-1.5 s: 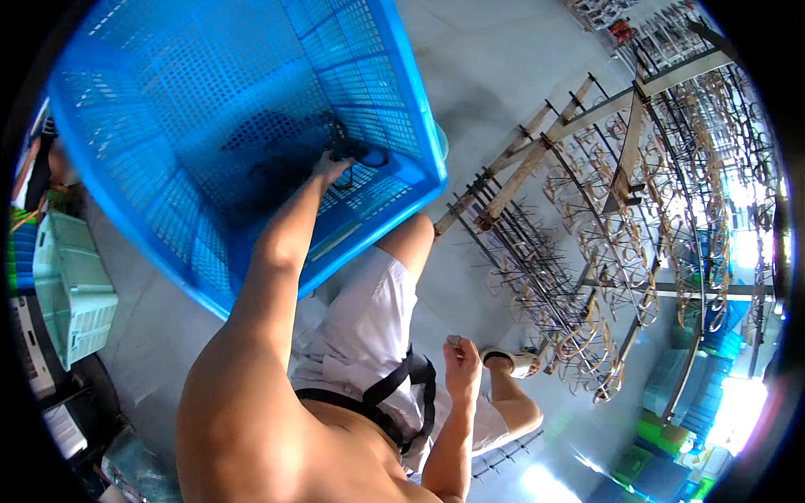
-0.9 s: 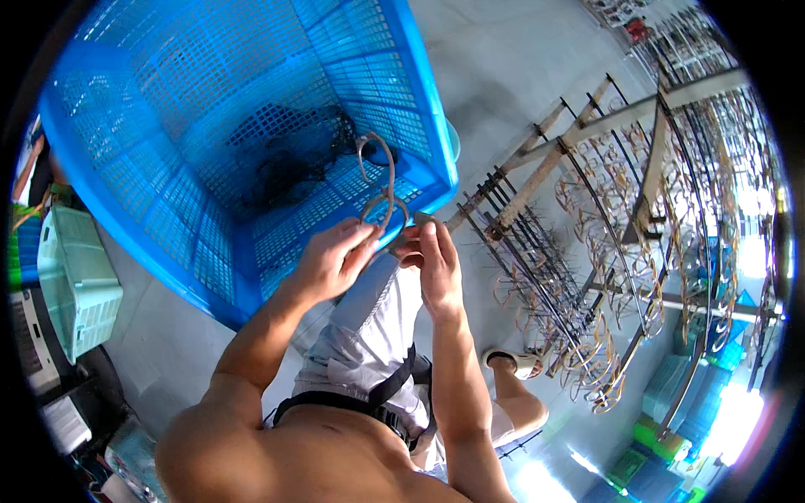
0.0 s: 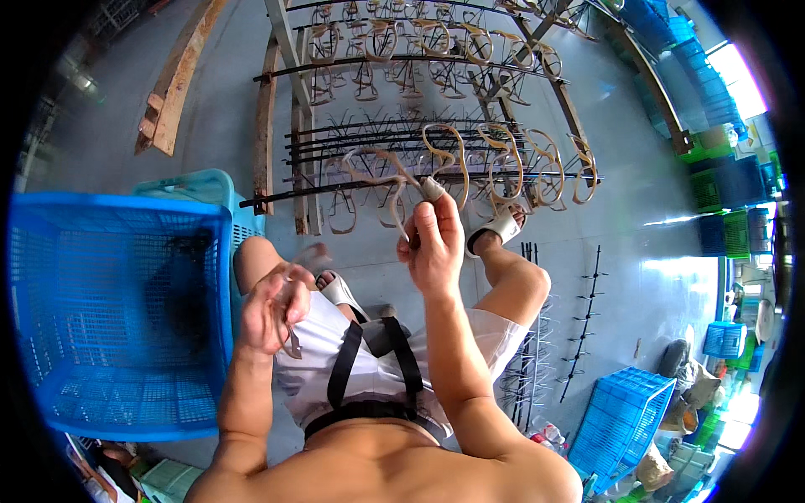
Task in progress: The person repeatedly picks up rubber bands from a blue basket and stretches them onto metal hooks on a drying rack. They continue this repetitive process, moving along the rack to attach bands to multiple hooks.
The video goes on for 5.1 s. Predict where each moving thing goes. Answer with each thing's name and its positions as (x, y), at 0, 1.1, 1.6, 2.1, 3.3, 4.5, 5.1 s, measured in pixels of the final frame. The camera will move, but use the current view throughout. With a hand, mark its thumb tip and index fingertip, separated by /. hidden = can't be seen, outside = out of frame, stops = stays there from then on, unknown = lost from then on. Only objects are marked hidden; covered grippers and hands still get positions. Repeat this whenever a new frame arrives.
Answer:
tan eyeglass frame: (394, 186) (374, 168) (371, 171) (380, 172) stops
tan eyeglass frame: (294, 302) (262, 263) (266, 260) (298, 310) (333, 179) (310, 183) (310, 179)
left hand: (272, 273)/(309, 280) (277, 285)/(273, 275) (255, 273)/(257, 261) (290, 310)/(282, 301) (309, 204)/(308, 191) (295, 204)/(309, 194) (296, 200)/(308, 195)
right hand: (428, 204)/(424, 186) (390, 190)/(385, 179) (386, 190)/(381, 183) (338, 268)/(344, 235) (344, 200)/(350, 185) (324, 203)/(328, 181) (323, 204)/(332, 180)

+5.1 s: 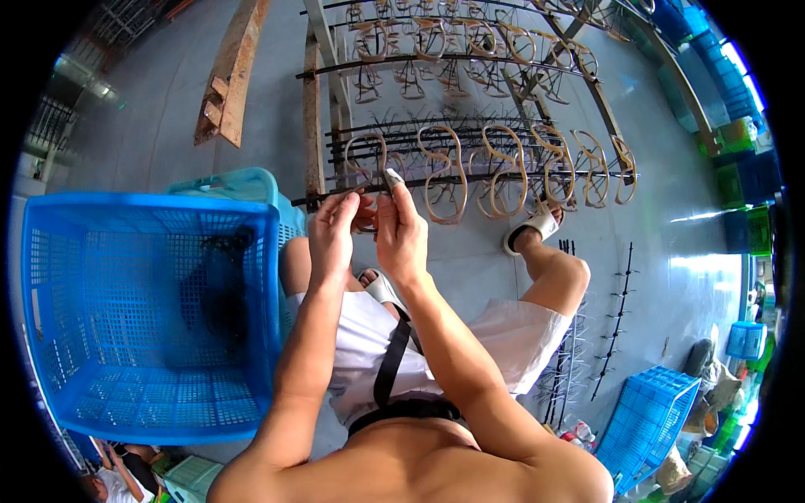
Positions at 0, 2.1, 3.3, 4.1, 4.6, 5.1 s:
black rod with wire hooks: hidden hidden hidden (557, 190) (487, 185) (496, 195)

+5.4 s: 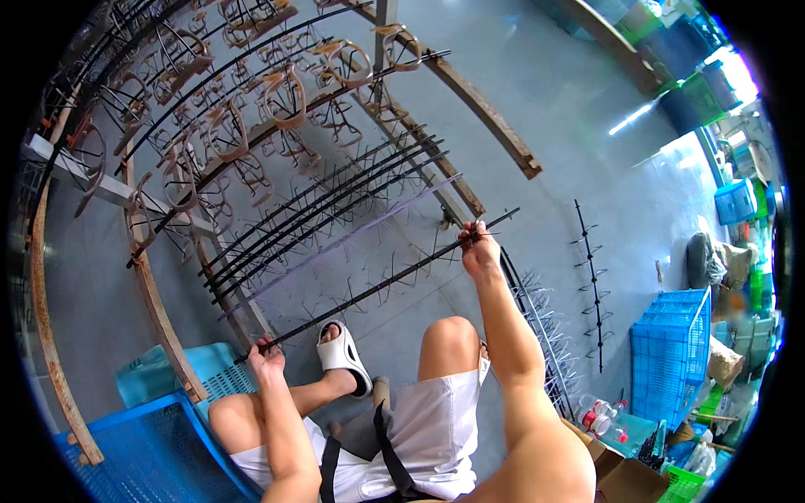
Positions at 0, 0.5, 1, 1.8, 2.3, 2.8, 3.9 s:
black rod with wire hooks: (375, 288) (345, 296) (326, 251) stops
tan eyeglass frame: hidden hidden hidden hidden (148, 429) (163, 404) (505, 161)
left hand: (254, 317)/(264, 314) (242, 369)/(242, 355) (230, 328)/(229, 315) (185, 380)/(186, 381) (151, 431)/(152, 427) (177, 460)/(171, 449) (200, 372)/(202, 360)
right hand: (484, 219)/(476, 220) (503, 157)/(494, 155) (453, 285)/(452, 275) (325, 382)/(326, 372) (212, 426)/(208, 416) (187, 402)/(179, 384) (526, 163)/(515, 163)

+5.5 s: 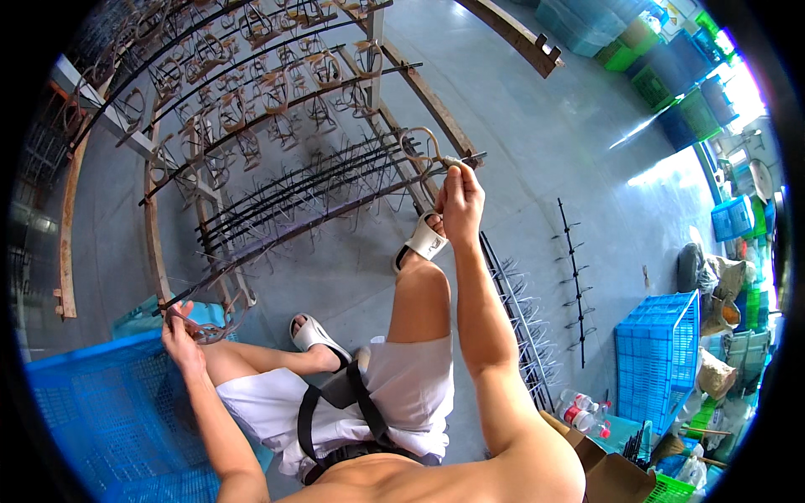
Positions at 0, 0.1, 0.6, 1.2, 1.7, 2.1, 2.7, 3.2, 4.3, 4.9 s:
tan eyeglass frame: (423, 166) (420, 167) (444, 152) stops
tan eyeglass frame: (208, 327) (207, 327) (196, 333) (245, 364) (278, 330) (304, 304) (328, 302) (409, 164) (394, 168) (381, 175)
tan eyeglass frame: (204, 332) (203, 332) (194, 338) (253, 366) (286, 347) (310, 358) (278, 315) (297, 338) (306, 344) (310, 347)
left hand: (171, 304)/(178, 296) (172, 304)/(177, 296) (170, 328)/(178, 323) (223, 343)/(238, 347) (275, 338)/(276, 324) (319, 355)/(318, 339) (262, 307)/(280, 310) (286, 342)/(285, 330) (303, 350)/(297, 334) (304, 347)/(296, 335)
right hand: (451, 170)/(443, 167) (449, 169)/(441, 167) (465, 179)/(464, 173) (278, 369)/(271, 340) (296, 324)/(295, 327) (327, 286)/(312, 296) (371, 278)/(362, 277) (427, 186)/(428, 175) (415, 184)/(415, 170) (401, 190)/(400, 173)

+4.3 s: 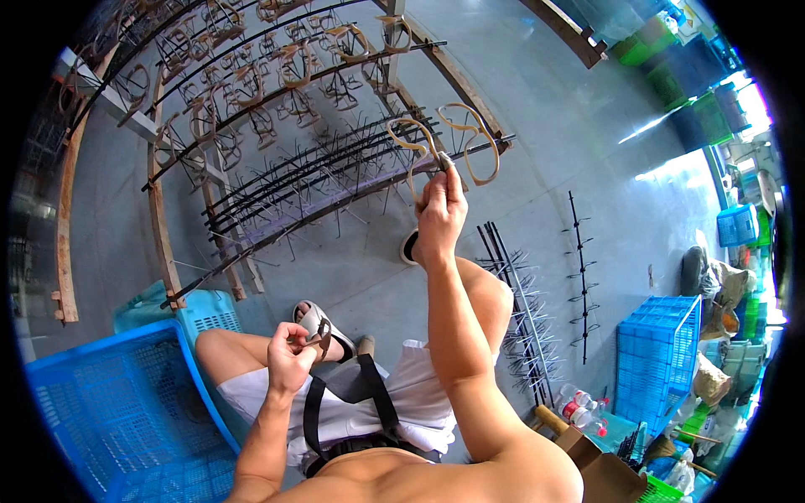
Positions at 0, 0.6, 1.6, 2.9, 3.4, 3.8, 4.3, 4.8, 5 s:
tan eyeglass frame: (318, 340) (321, 342) (333, 338) (379, 175) (370, 179) (370, 177) (359, 182) (349, 189) (349, 190)
left hand: (314, 346)/(309, 330) (314, 341)/(306, 329) (297, 342)/(303, 326) (159, 358)/(159, 362) (193, 375)/(191, 378) (162, 374)/(162, 375) (174, 374)/(178, 375) (175, 370)/(180, 375) (171, 373)/(172, 369)
right hand: (437, 176)/(436, 160) (422, 181)/(421, 163) (425, 178)/(429, 164) (400, 195)/(401, 176) (400, 198)/(399, 182) (401, 198)/(401, 181) (389, 202)/(391, 180) (374, 208)/(375, 188) (374, 207)/(374, 186)

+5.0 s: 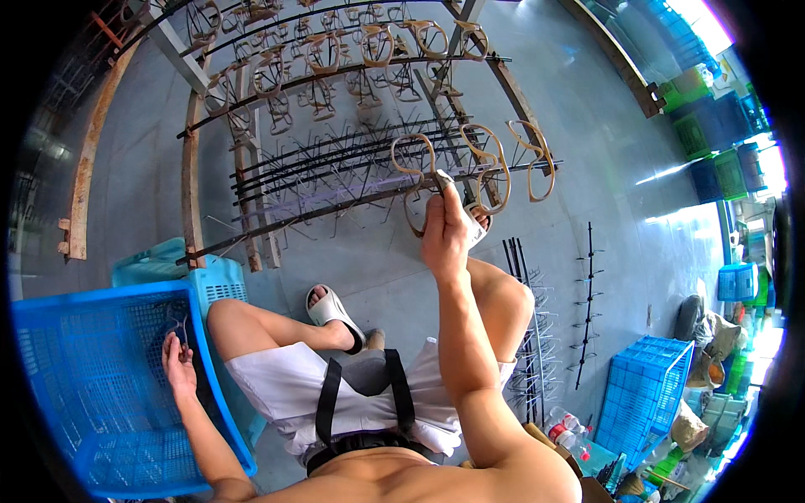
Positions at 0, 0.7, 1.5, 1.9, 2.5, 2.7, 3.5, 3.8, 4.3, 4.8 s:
tan eyeglass frame: (416, 179) (424, 171) (438, 174) stops
tan eyeglass frame: (179, 333) (189, 347) (363, 250) (377, 190) (376, 189) (365, 191) (370, 191) (356, 195) (370, 183) hidden
tan eyeglass frame: hidden hidden hidden hidden hidden hidden hidden (188, 345) (166, 337) (241, 341)
left hand: (170, 338)/(171, 333) (163, 364)/(178, 362) (221, 328)/(237, 329) (197, 336)/(188, 335) (198, 342)/(190, 335) (195, 348)/(188, 339) (178, 338)/(175, 336) (184, 341)/(174, 338) (156, 354)/(155, 347) (222, 362)/(213, 350)
right hand: (435, 200)/(438, 180) (441, 188)/(444, 171) (384, 278)/(381, 259) (403, 208)/(398, 199) (406, 205)/(403, 188) (391, 210)/(390, 190) (383, 208)/(383, 190) (373, 207)/(374, 189) (379, 216)/(392, 196) (255, 330)/(273, 292)

